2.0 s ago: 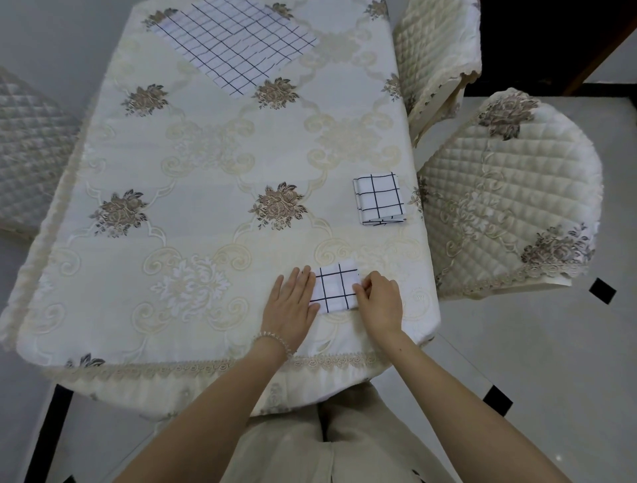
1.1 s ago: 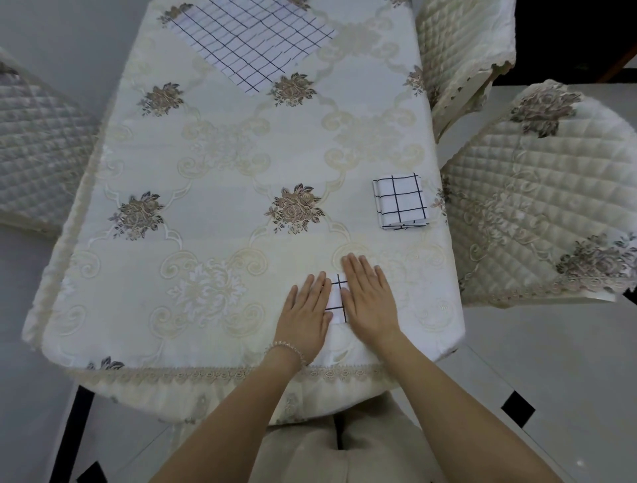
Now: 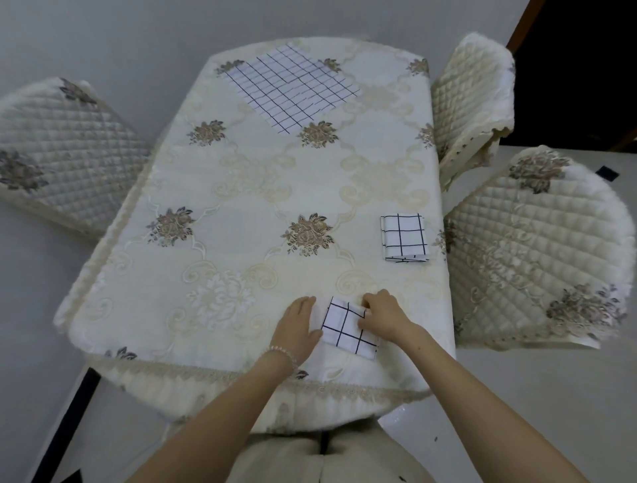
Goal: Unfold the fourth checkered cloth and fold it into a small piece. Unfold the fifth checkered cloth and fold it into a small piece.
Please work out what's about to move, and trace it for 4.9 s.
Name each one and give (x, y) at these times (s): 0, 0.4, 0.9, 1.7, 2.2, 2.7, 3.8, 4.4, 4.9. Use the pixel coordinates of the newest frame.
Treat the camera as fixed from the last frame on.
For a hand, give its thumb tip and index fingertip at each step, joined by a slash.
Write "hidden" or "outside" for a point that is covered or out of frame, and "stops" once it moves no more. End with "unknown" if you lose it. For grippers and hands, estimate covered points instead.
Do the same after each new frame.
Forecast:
white checkered cloth: (350, 328) (357, 295) (363, 243) (405, 234) (398, 235) stops
left hand: (319, 327)/(311, 293) (321, 308)/(315, 307) (346, 248)/(348, 241) (382, 233)/(378, 226) (393, 238)/(391, 234) (392, 238)/(396, 222) (265, 115)/(299, 115) outside outside
right hand: (362, 320)/(365, 314) (366, 295)/(369, 294) (378, 241)/(387, 242) (427, 237)/(426, 239) (404, 227)/(414, 212) (401, 227)/(412, 219) (464, 156)/(421, 145) outside outside

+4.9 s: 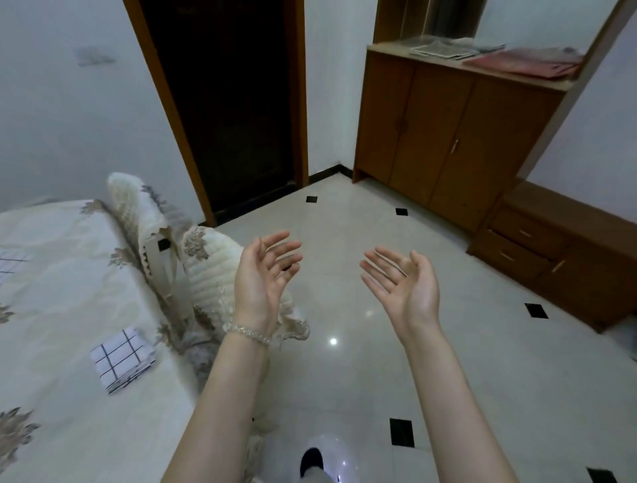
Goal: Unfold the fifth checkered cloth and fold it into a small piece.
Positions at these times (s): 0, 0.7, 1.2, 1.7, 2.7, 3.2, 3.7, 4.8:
left hand: (259, 238)/(290, 235) (265, 138)/(284, 137) (255, 102)/(267, 102) (189, 103)/(199, 101) (75, 81)/(82, 78) (4, 111)/(3, 107) outside outside
right hand: (407, 253)/(374, 251) (354, 129)/(335, 134) (317, 91)/(304, 95) (242, 89)/(232, 93) (97, 66)/(92, 69) (4, 92)/(3, 95) outside outside

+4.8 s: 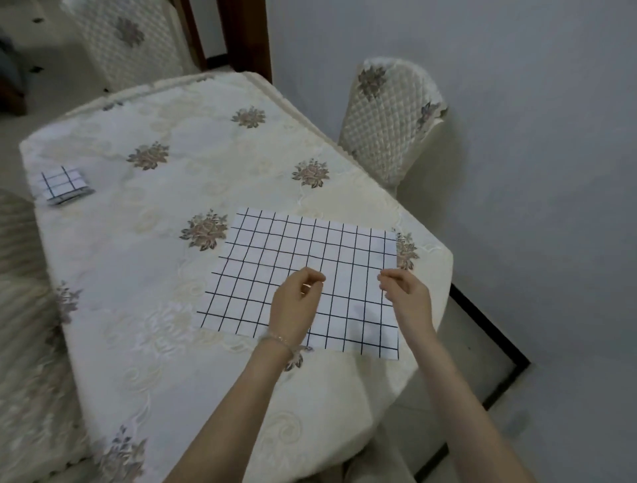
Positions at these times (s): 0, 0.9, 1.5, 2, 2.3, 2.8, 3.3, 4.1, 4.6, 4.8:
white checkered cloth: (307, 280) (314, 271) (314, 257) (285, 325) (285, 325) (289, 319) stops
left hand: (317, 283)/(325, 282) (371, 285)/(374, 288) (252, 271)/(266, 265) unknown
right hand: (382, 279)/(379, 274) (384, 271)/(385, 272) (390, 191)/(383, 177) (324, 297)/(316, 280) (327, 291)/(319, 276) (299, 322)/(295, 299) (287, 285)/(288, 264) (275, 266)/(273, 249) (329, 249)/(332, 230) (328, 252)/(334, 235)

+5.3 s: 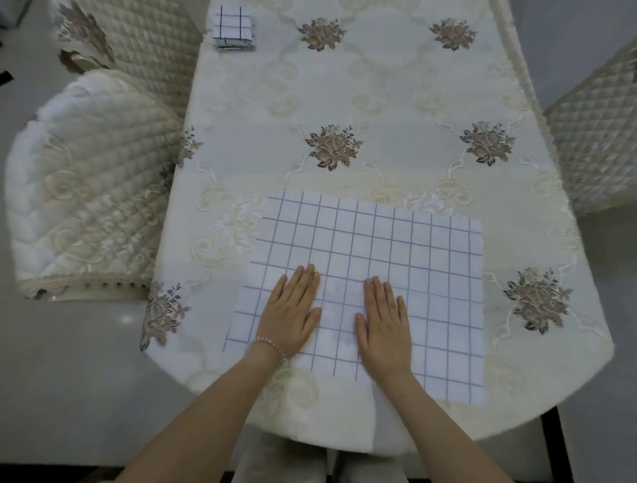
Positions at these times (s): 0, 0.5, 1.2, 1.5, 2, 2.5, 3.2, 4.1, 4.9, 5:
white checkered cloth: (364, 291) (370, 294) (372, 295) (372, 300) (422, 311) (466, 310) (444, 307) (429, 290) (429, 299) (431, 296)
left hand: (317, 306)/(313, 274) (270, 316)/(232, 300) (257, 317)/(249, 321) (250, 313)/(246, 326) (401, 309)/(403, 322) (501, 347)/(497, 349) (362, 258)/(361, 257) (379, 201)/(372, 207) (399, 258)/(394, 234) (399, 254)/(393, 229)
right hand: (362, 313)/(372, 282) (362, 314)/(372, 283) (363, 314)/(372, 284) (359, 315)/(367, 282) (491, 315)/(497, 289) (529, 299)/(512, 290) (453, 305)/(451, 278) (354, 337)/(344, 303) (454, 302)/(467, 281) (454, 291)/(469, 268)

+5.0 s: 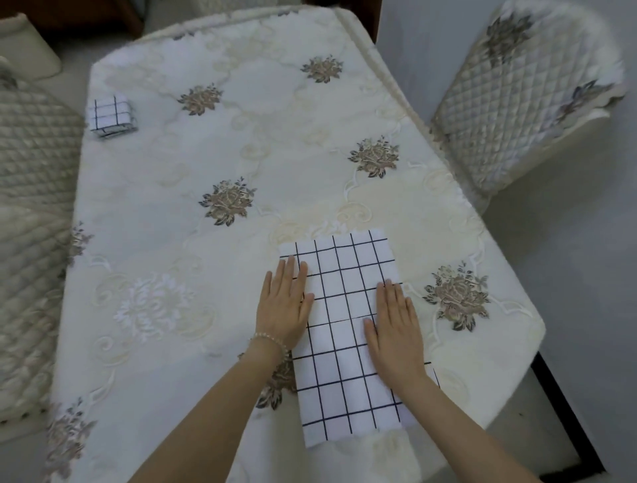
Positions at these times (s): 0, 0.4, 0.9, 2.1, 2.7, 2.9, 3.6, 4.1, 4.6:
white checkered cloth: (350, 327) (349, 327) (350, 325) (353, 341) (348, 306) (344, 285) (338, 276) stops
left hand: (308, 292)/(299, 267) (307, 273)/(298, 251) (336, 329)/(328, 299) (299, 423)/(306, 417) (271, 291)/(277, 293) (278, 259)/(274, 257) (325, 267)/(322, 245) (320, 275)/(315, 250) (323, 294)/(318, 270)
right hand: (368, 315)/(380, 286) (323, 266)/(329, 239) (340, 313)/(346, 284) (395, 349)/(402, 306) (404, 316)/(409, 320) (387, 274)/(395, 282) (347, 259)/(352, 234) (350, 271)/(355, 246) (348, 292)/(356, 264)

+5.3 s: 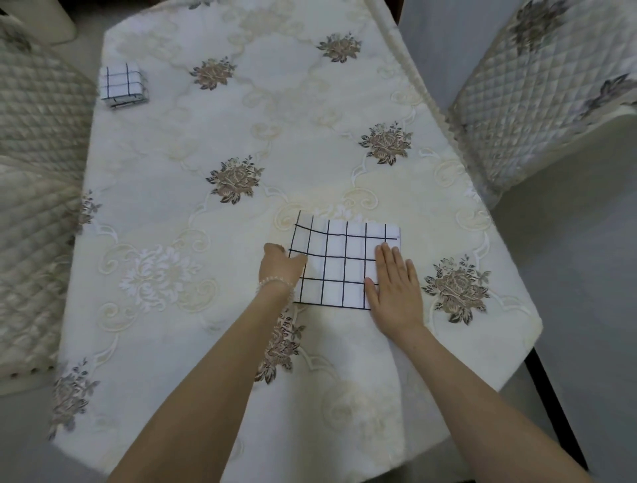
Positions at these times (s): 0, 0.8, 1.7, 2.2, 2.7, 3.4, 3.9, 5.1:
white checkered cloth: (344, 263) (347, 249) (350, 285) (347, 282) (345, 283) (348, 298) (353, 303) (348, 327)
left hand: (301, 258)/(288, 254) (322, 271)/(330, 286) (306, 299)/(306, 307) (338, 291)/(331, 272) (318, 285)/(298, 254) (311, 287)/(315, 278) (321, 309)/(316, 288) (318, 315)/(316, 310)
right hand: (371, 277)/(382, 250) (368, 266)/(377, 232) (382, 289)/(390, 277) (344, 279)/(344, 253) (365, 279)/(372, 250) (362, 289)/(368, 264) (370, 297)/(368, 291) (375, 314)/(367, 313)

